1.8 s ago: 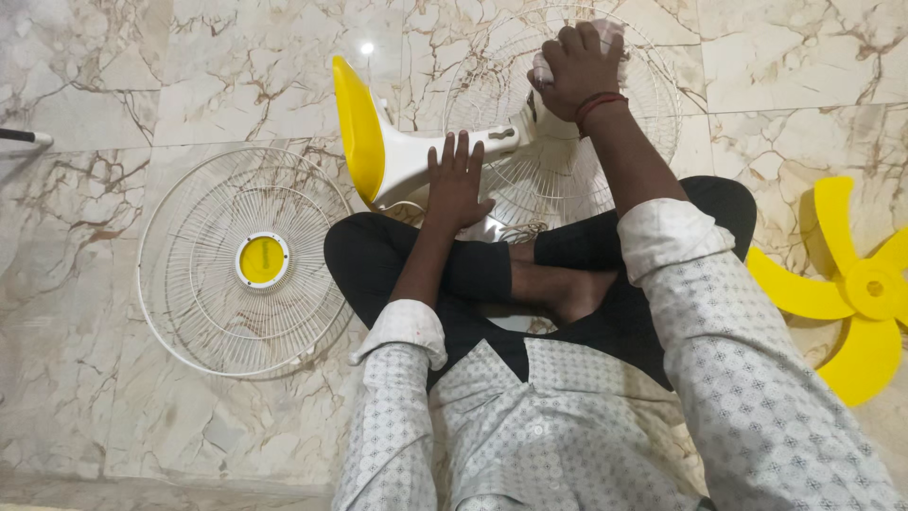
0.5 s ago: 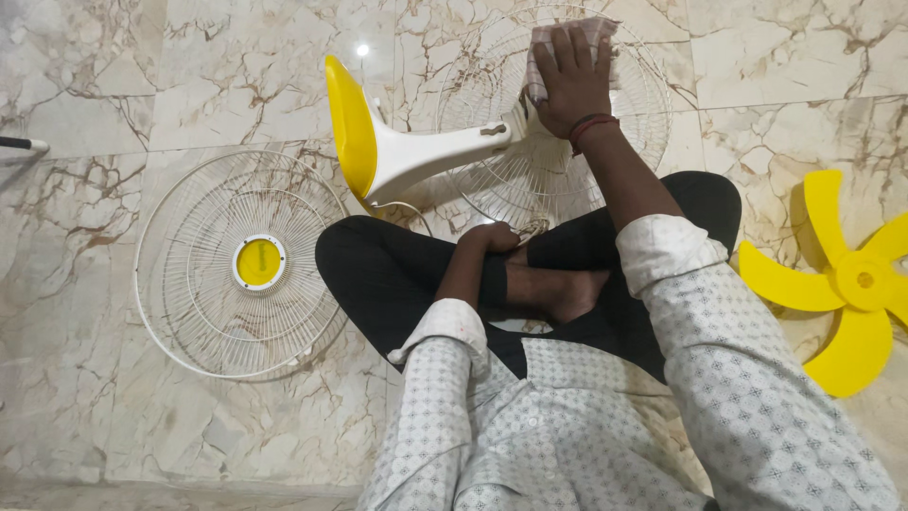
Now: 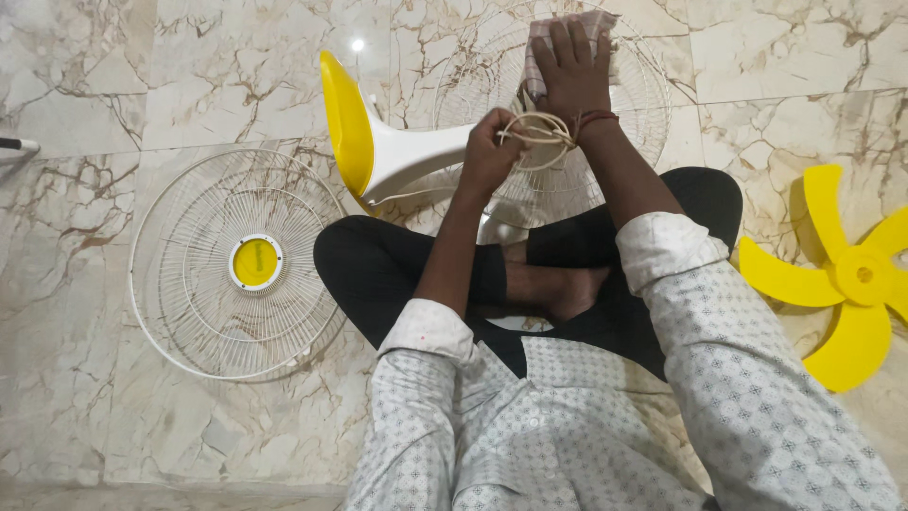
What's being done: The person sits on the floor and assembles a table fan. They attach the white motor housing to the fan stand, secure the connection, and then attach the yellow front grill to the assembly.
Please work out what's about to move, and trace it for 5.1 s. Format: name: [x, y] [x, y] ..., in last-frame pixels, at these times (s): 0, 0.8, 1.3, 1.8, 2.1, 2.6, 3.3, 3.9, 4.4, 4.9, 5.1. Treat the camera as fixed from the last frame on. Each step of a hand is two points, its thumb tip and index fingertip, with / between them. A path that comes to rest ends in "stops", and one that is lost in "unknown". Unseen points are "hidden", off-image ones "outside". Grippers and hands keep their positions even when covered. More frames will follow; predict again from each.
white fan body with yellow base and rear grill: [482, 135] [482, 135] [482, 135] [482, 135] [482, 135] [482, 135] [496, 115] stops
checkered cleaning cloth: [572, 38] [569, 40] [564, 42] [562, 48] [563, 48] [545, 44] [517, 42] [505, 72] [497, 78] [545, 54] [549, 49]
coiled power cord: [538, 139] [531, 204] [530, 204] [486, 94] [403, 66] stops
left hand: [523, 140]/[519, 138] [521, 210]/[510, 174] [515, 209]/[514, 181] [458, 103]/[465, 110] [368, 64]/[352, 55] [409, 121]/[382, 87] [506, 143]/[490, 124] [510, 144]/[489, 128] [511, 141]/[483, 132] stops
right hand: [539, 98]/[540, 43] [540, 91]/[540, 40] [539, 60]/[542, 39] [541, 72]/[544, 43] [539, 76]/[541, 47] [535, 49]/[542, 37] [511, 42]/[534, 57] [501, 74]/[526, 84] [493, 76]/[514, 76] [500, 106]/[509, 89] [509, 107]/[513, 93]

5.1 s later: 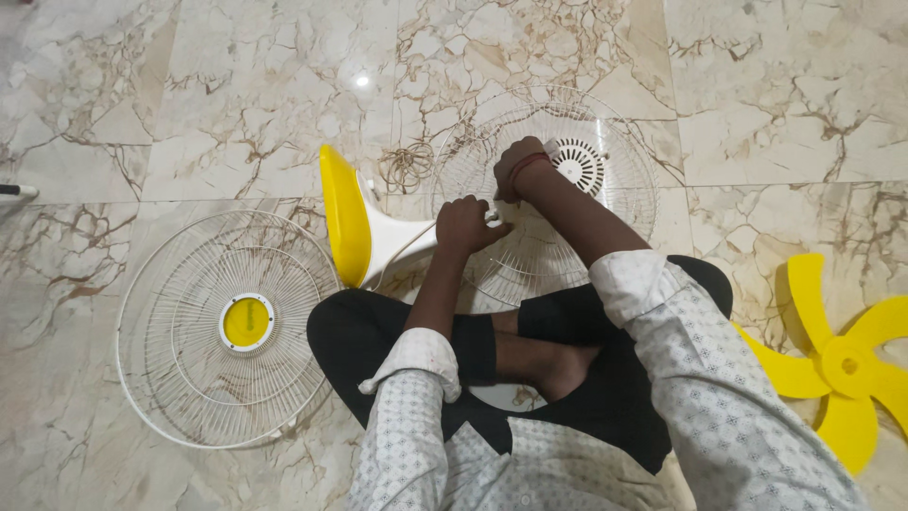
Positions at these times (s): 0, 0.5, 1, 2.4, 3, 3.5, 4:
checkered cleaning cloth: [549, 149] [535, 146] [552, 171] [533, 165] [531, 166] [535, 173] [534, 174]
right hand: [510, 199]/[513, 184] [525, 202]/[529, 185] [511, 198]/[518, 173] [516, 241]/[515, 208] [510, 223]/[516, 209] [515, 224]/[528, 212] [509, 223]/[522, 202]

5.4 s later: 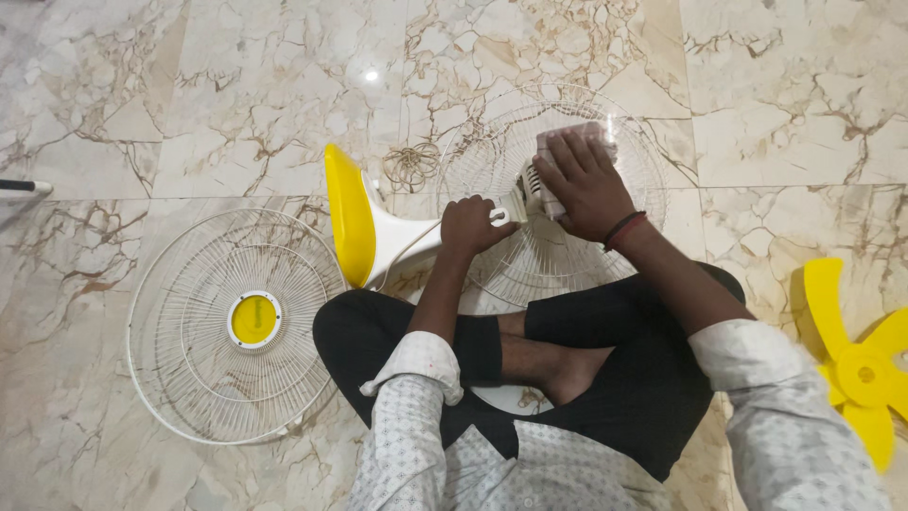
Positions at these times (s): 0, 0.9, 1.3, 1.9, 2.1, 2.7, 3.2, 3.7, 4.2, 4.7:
checkered cleaning cloth: [570, 150] [567, 116] [567, 119] [560, 147] [560, 155] [585, 162] [599, 153] [603, 133] [538, 152] [548, 150]
right hand: [548, 203]/[538, 157] [540, 122]/[540, 146] [544, 122]/[544, 147] [544, 142]/[548, 146] [544, 150]/[548, 142] [532, 222]/[541, 176] [527, 187]/[535, 147] [523, 143]/[536, 141] [518, 146]/[536, 149] [519, 147]/[538, 163]

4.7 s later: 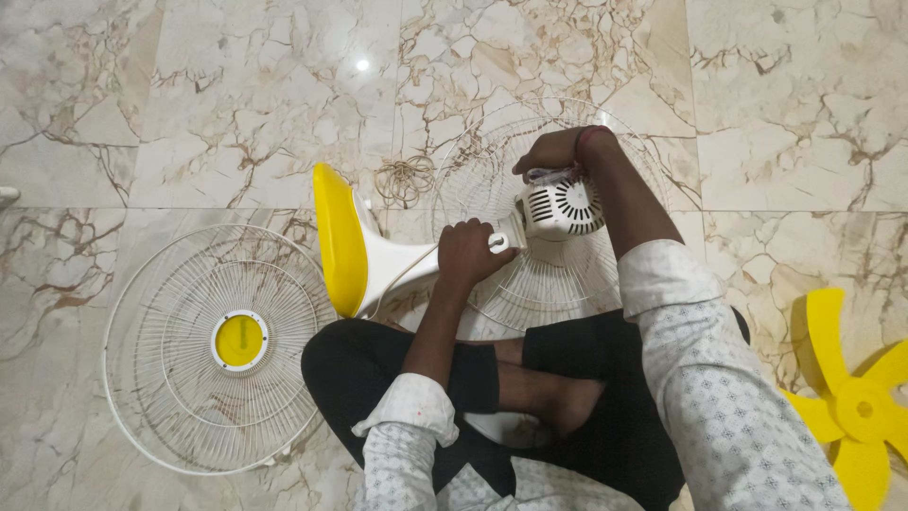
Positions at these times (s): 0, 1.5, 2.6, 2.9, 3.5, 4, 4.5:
checkered cleaning cloth: [548, 175] [571, 167] [565, 168] [563, 188] [601, 186] [579, 167] [537, 157]
right hand: [517, 171]/[536, 187] [514, 198]/[520, 194] [520, 201]/[532, 186] [523, 227]/[529, 197] [537, 224]/[530, 191] [510, 184]/[520, 188] [509, 207]/[519, 185]

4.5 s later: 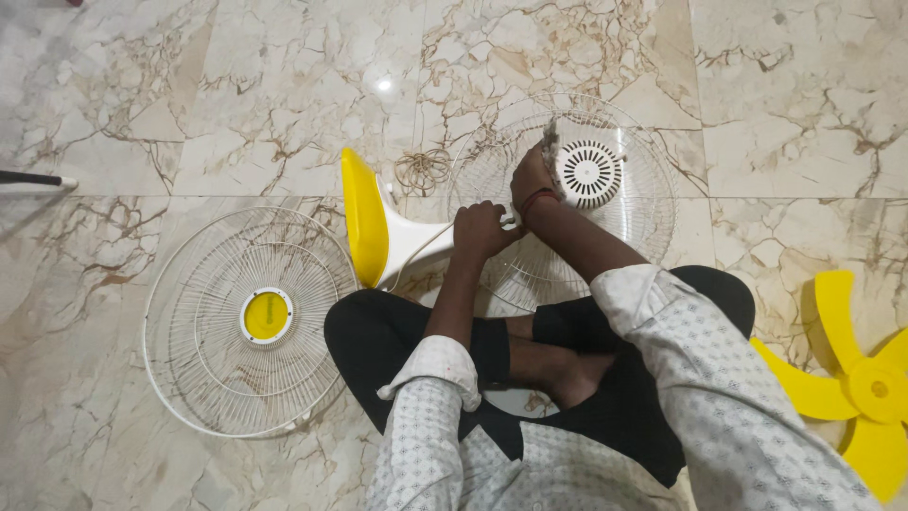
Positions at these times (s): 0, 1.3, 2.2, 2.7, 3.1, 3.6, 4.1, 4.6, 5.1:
checkered cleaning cloth: [549, 145] [541, 163] [557, 150] [556, 155] [537, 190] [567, 177] [565, 170] [553, 145] [543, 143]
right hand: [522, 192]/[531, 172] [519, 218]/[529, 193] [535, 195]/[538, 166] [528, 205]/[536, 179] [537, 196]/[536, 172] [581, 179]/[579, 150] [546, 204]/[554, 158] [546, 135]/[552, 149] [551, 140]/[555, 148]

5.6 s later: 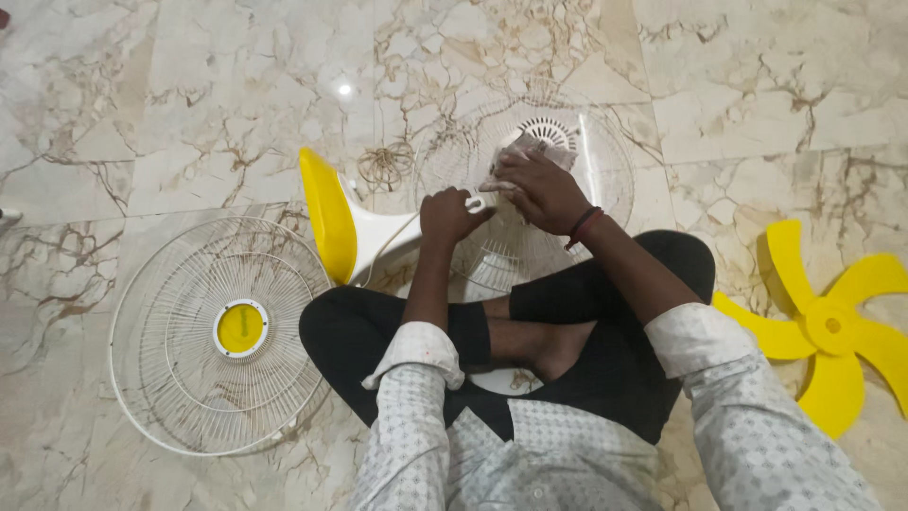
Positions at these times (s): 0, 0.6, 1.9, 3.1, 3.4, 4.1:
white fan body with yellow base and rear grill: [475, 203] [476, 203] [476, 190] stops
checkered cleaning cloth: [528, 153] [595, 95] [570, 126] [525, 166] [513, 165] [506, 176]
left hand: [495, 217]/[467, 213] [495, 214]/[466, 209] [493, 191]/[465, 194] [492, 186]/[465, 189] [492, 187]/[465, 190] [492, 194]/[466, 195]
right hand: [512, 194]/[497, 182] [595, 104]/[594, 87] [572, 140]/[566, 125] [544, 151]/[533, 149] [542, 152]/[525, 141] [564, 148]/[532, 134]

